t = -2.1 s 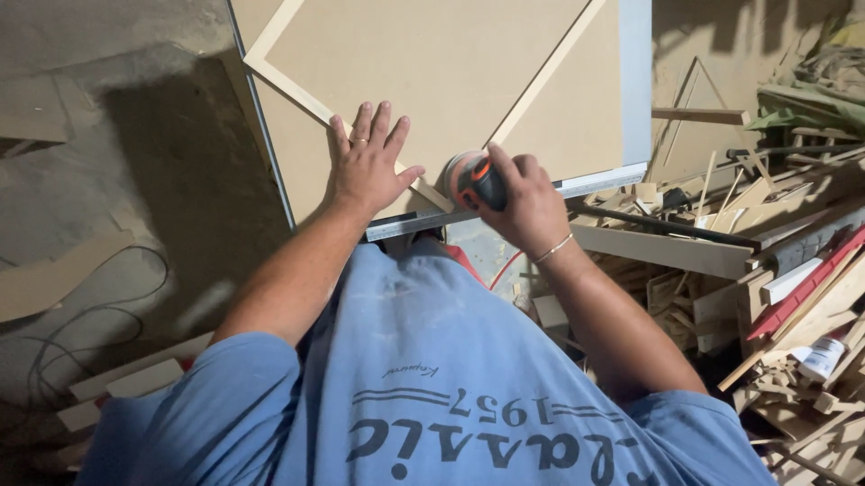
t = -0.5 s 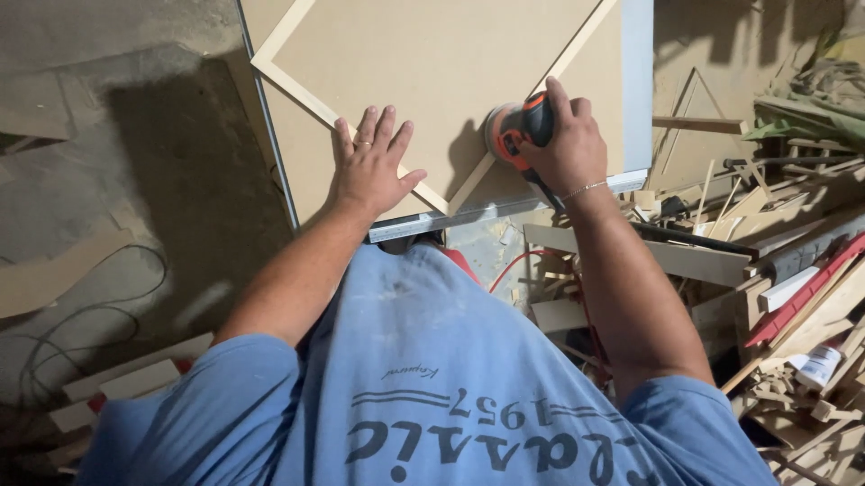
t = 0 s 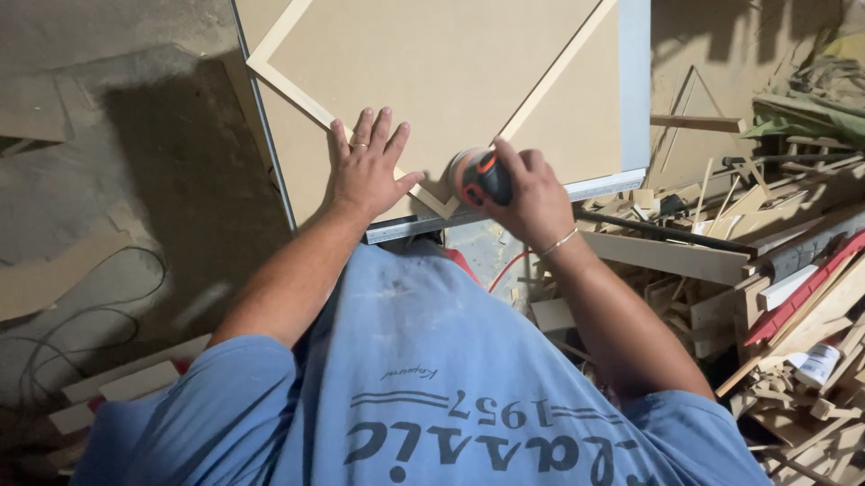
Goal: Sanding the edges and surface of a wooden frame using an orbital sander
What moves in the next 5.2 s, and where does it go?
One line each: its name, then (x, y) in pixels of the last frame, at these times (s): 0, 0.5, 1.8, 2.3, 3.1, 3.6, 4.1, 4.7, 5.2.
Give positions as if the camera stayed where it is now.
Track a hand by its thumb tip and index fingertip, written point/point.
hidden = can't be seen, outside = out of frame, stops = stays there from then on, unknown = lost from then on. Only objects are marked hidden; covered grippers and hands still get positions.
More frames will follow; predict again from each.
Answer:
orange and black orbital sander: (480, 178) (449, 210) (444, 206) (456, 211) (440, 210) (455, 209) (491, 161) (501, 156) (459, 205)
left hand: (423, 175)/(406, 127) (420, 170)/(406, 129) (419, 167)/(405, 127) (418, 166)/(405, 127) (417, 167)/(405, 128) (411, 166)/(406, 127) (408, 167)/(406, 127) (421, 174)/(404, 127) (421, 172)/(405, 127)
right hand: (486, 207)/(497, 142) (462, 243)/(454, 183) (460, 239)/(448, 178) (475, 241)/(465, 184) (457, 245)/(441, 188) (472, 244)/(464, 185) (500, 188)/(513, 123) (507, 185)/(520, 116) (477, 241)/(470, 179)

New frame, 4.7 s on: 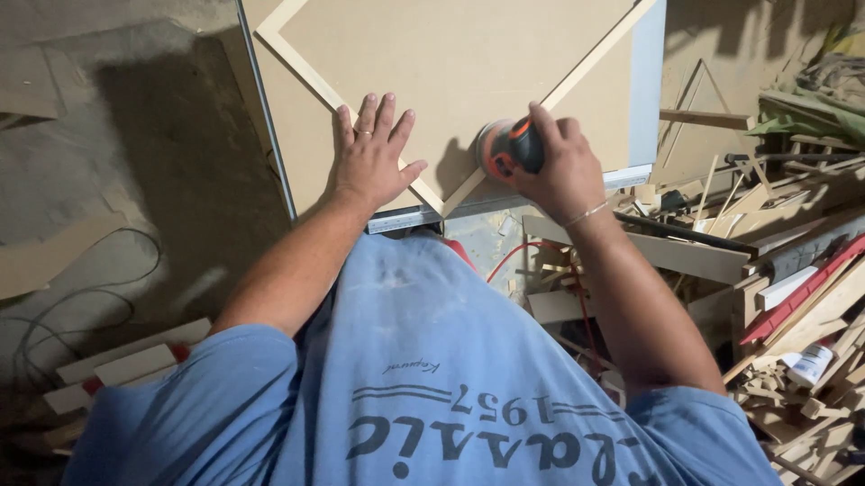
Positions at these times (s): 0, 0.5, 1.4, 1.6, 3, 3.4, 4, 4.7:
orange and black orbital sander: (510, 149) (464, 198) (443, 204) (455, 206) (476, 188) (495, 167) (533, 123) (621, 72)
rectangular light wooden frame: (454, 46) (459, 46) (453, 46) (452, 46) (461, 46) (467, 43) (467, 40) (479, 36)
right hand: (514, 178)/(531, 108) (481, 234)/(477, 172) (460, 236)/(444, 176) (472, 239)/(461, 179) (487, 223)/(486, 158) (497, 195)/(509, 129) (536, 147)/(560, 74) (625, 73)/outside

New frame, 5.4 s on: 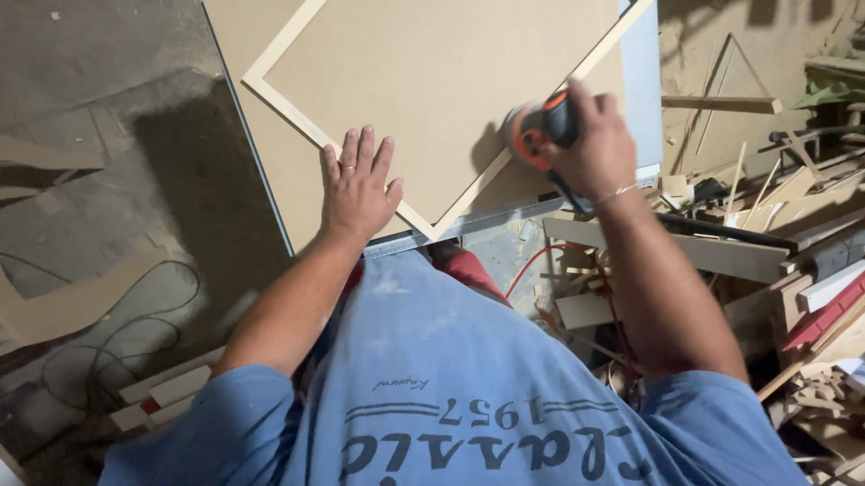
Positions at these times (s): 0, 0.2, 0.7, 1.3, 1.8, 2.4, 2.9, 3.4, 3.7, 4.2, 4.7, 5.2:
orange and black orbital sander: (542, 131) (506, 167) (482, 184) (503, 186) (514, 172) (533, 151) (523, 147) (496, 155) (486, 156) (505, 143) (528, 145) (537, 117)
rectangular light wooden frame: (449, 61) (449, 53) (435, 60) (406, 59) (383, 67) (367, 75) (386, 68) (358, 26) (356, 7) (355, 23) (365, 34) (370, 46)
left hand: (399, 183)/(389, 139) (403, 191)/(379, 149) (381, 203)/(376, 181) (418, 206)/(408, 192) (452, 196)/(438, 194) (456, 198)/(455, 177) (413, 194)/(392, 151) (402, 198)/(371, 148) (397, 199)/(368, 151) (395, 202)/(368, 152) (401, 201)/(366, 148) (405, 201)/(366, 147)
right hand: (545, 152)/(569, 79) (506, 189)/(526, 125) (487, 210)/(502, 143) (508, 211)/(528, 145) (514, 197)/(544, 130) (534, 164)/(572, 99) (526, 164)/(557, 95) (489, 183)/(514, 114) (477, 197)/(488, 125) (496, 183)/(502, 118) (527, 183)/(542, 121) (535, 145)/(561, 80)

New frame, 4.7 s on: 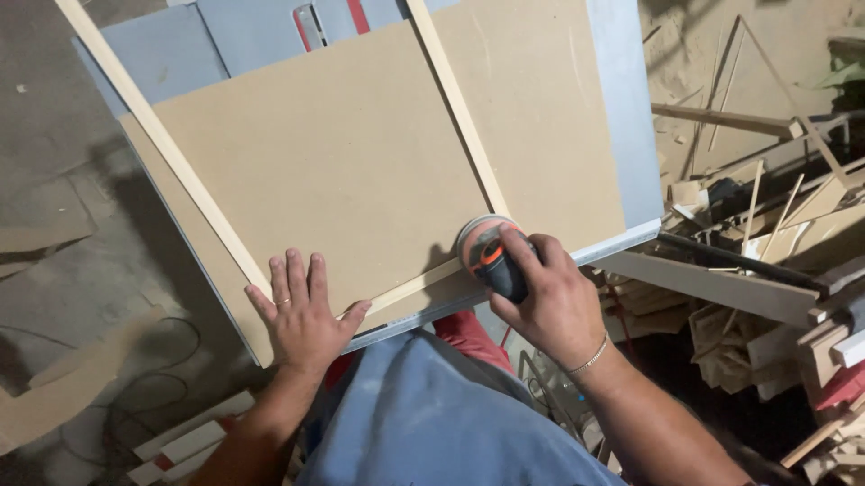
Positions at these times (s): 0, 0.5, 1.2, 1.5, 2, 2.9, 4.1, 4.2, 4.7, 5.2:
orange and black orbital sander: (492, 257) (499, 227) (484, 172) (484, 150) (490, 106) (495, 204) (468, 115) (468, 111) (484, 163) (515, 249)
rectangular light wooden frame: (304, 135) (312, 148) (326, 148) (330, 147) (348, 140) (339, 150) (342, 134) (343, 135) (344, 138) (336, 156)
right hand: (495, 298)/(504, 230) (499, 257)/(522, 186) (487, 200)/(510, 116) (488, 174)/(509, 88) (494, 120)/(517, 30) (506, 236)/(517, 159) (476, 138)/(488, 45) (476, 133)/(489, 41) (492, 188)/(506, 105) (519, 274)/(546, 204)

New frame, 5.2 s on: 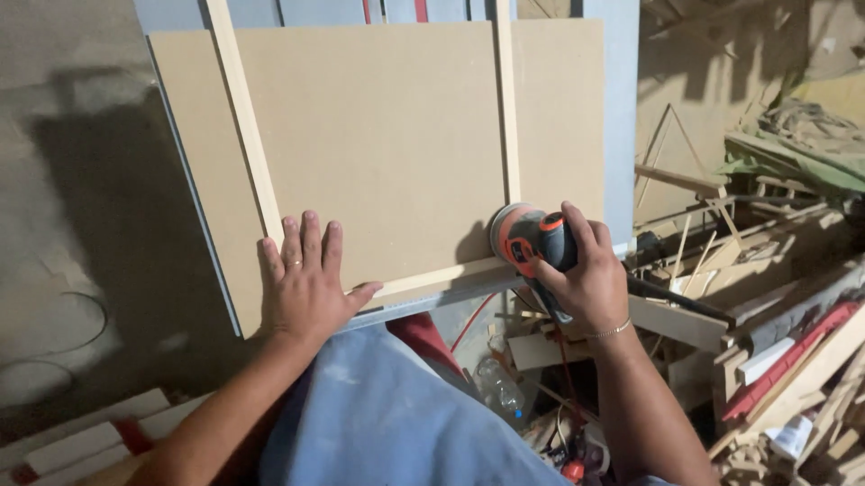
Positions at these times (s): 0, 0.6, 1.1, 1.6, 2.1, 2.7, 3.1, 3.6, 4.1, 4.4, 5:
orange and black orbital sander: (531, 243) (500, 285) (538, 276) (526, 189) (533, 69) outside outside outside (527, 85) (534, 137) (536, 226)
rectangular light wooden frame: (374, 128) (381, 131) (386, 132) (379, 121) (387, 108) (383, 102) (388, 105) (388, 109) (386, 117) (390, 122) (387, 125)
right hand: (533, 265)/(565, 206) (493, 306)/(521, 245) (535, 293)/(561, 234) (525, 201)/(554, 134) (534, 75)/outside outside outside outside (537, 80)/(560, 4) (544, 143)/(568, 72) (537, 246)/(565, 180)

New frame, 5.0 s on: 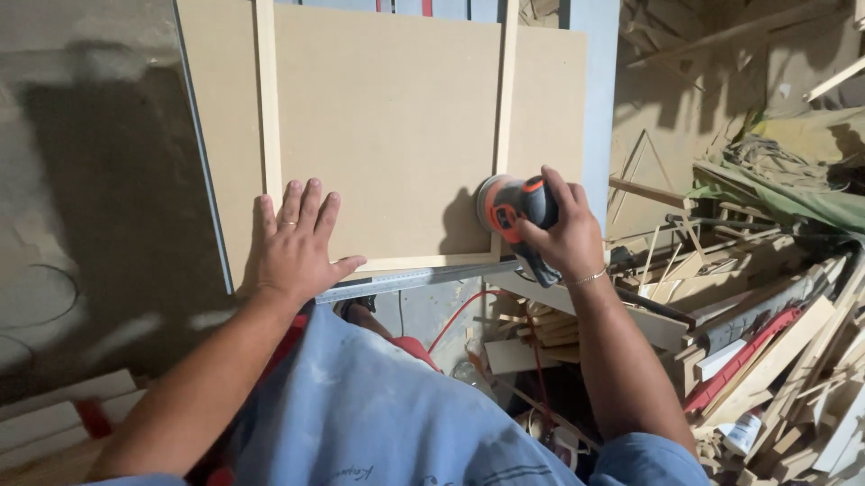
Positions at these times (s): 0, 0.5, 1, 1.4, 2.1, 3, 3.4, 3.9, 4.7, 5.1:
orange and black orbital sander: (516, 209) (515, 248) (470, 256) (444, 258) (485, 258) (464, 261) (456, 273) (421, 275) (405, 271) (451, 269)
rectangular light wooden frame: (387, 108) (378, 113) (379, 135) (389, 119) (395, 135) (403, 149) (403, 168) (408, 161) (397, 145) (401, 144)
left hand: (362, 261)/(337, 197) (361, 259)/(335, 196) (364, 257)/(335, 195) (369, 258)/(339, 197) (366, 258)/(341, 199) (330, 219)/(337, 187) (329, 227)/(320, 166) (328, 228)/(321, 169) stops
right hand: (517, 227)/(544, 169) (515, 267)/(541, 212) (466, 279)/(491, 224) (432, 283)/(456, 225) (471, 279)/(496, 228) (458, 270)/(494, 220) (455, 277)/(491, 227) (409, 285)/(448, 235) (395, 292)/(434, 237) (445, 279)/(489, 232)

